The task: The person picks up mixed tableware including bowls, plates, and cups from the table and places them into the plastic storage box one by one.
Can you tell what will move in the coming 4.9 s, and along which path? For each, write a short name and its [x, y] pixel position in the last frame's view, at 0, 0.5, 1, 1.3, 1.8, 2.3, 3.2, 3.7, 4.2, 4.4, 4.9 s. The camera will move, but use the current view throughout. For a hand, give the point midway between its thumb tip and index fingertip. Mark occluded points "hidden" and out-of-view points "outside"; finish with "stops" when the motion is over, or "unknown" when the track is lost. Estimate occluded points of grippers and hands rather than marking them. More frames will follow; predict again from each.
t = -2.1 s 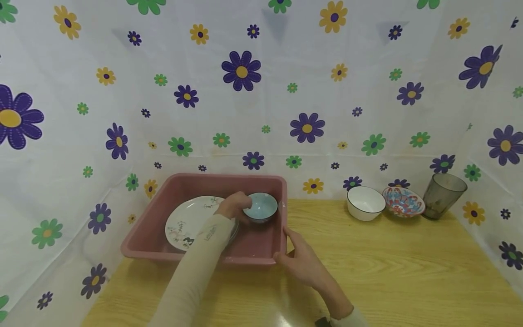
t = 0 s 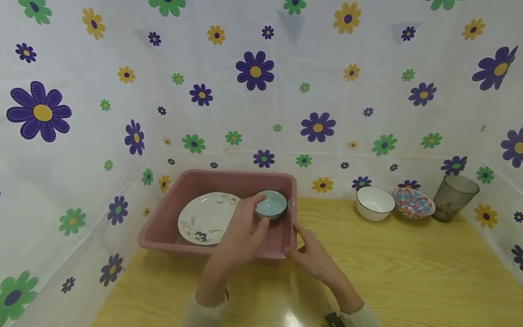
left hand: [258, 204] [252, 207] [250, 208] stops
right hand: [278, 230] [278, 230] [283, 230] [300, 223] [353, 211] [379, 213] [353, 220] [359, 217] [368, 209] [370, 207] [371, 204]

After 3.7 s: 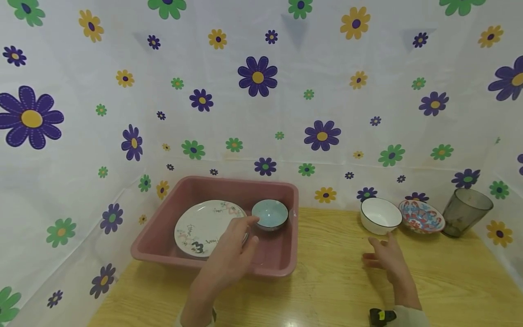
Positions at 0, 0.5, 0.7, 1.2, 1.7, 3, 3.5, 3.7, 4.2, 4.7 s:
white bowl with dark rim: [381, 215] [381, 215] [381, 215] [381, 215] [380, 214] [377, 219] [376, 213] [372, 209] [355, 210] [326, 219]
right hand: [364, 229] [374, 221] [376, 219] [376, 216] [374, 215] [373, 224] [372, 219] [368, 213] [355, 214] [330, 220]

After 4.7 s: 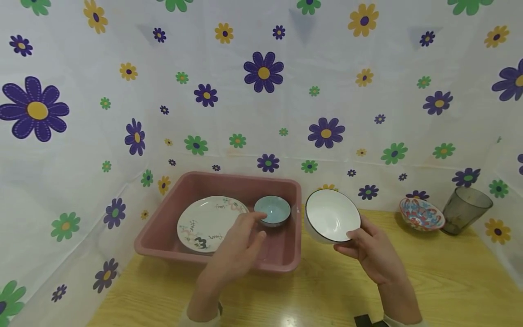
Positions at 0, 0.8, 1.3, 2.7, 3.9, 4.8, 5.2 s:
white bowl with dark rim: [333, 216] [313, 232] [310, 237] [281, 215] [265, 203] [265, 197] [272, 195]
left hand: [257, 220] [275, 221] [278, 222] [253, 214] [241, 201] [241, 198] [248, 196]
right hand: [334, 217] [317, 225] [315, 226] [301, 222] [281, 240] stops

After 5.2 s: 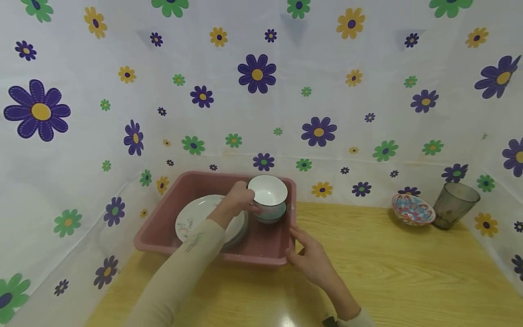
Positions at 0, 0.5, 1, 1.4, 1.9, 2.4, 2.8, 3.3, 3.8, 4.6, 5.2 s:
left hand: [244, 194] [244, 197] [248, 203] stops

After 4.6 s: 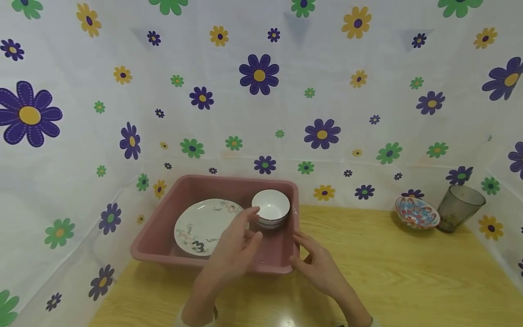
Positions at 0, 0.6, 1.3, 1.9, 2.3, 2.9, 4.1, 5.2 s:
right hand: [281, 241] [282, 242] [297, 233] [364, 218] [405, 230] [410, 231] [419, 223] [407, 215]

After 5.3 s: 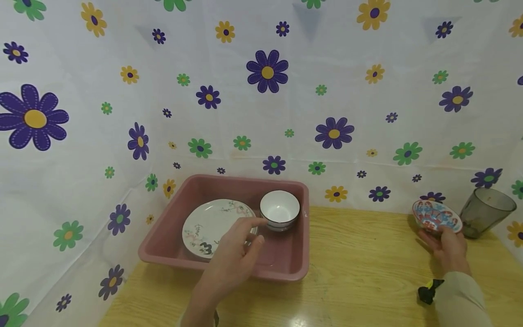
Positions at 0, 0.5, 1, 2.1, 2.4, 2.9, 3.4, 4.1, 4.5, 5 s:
red and blue patterned bowl: [437, 217] [433, 221] hidden [423, 219] [424, 219] [418, 215] [398, 214] [372, 221] [354, 233] [333, 255]
left hand: [257, 226] [255, 226] [254, 226] [257, 227] [258, 227] [258, 226] [258, 225] [266, 229] [278, 228] [296, 235]

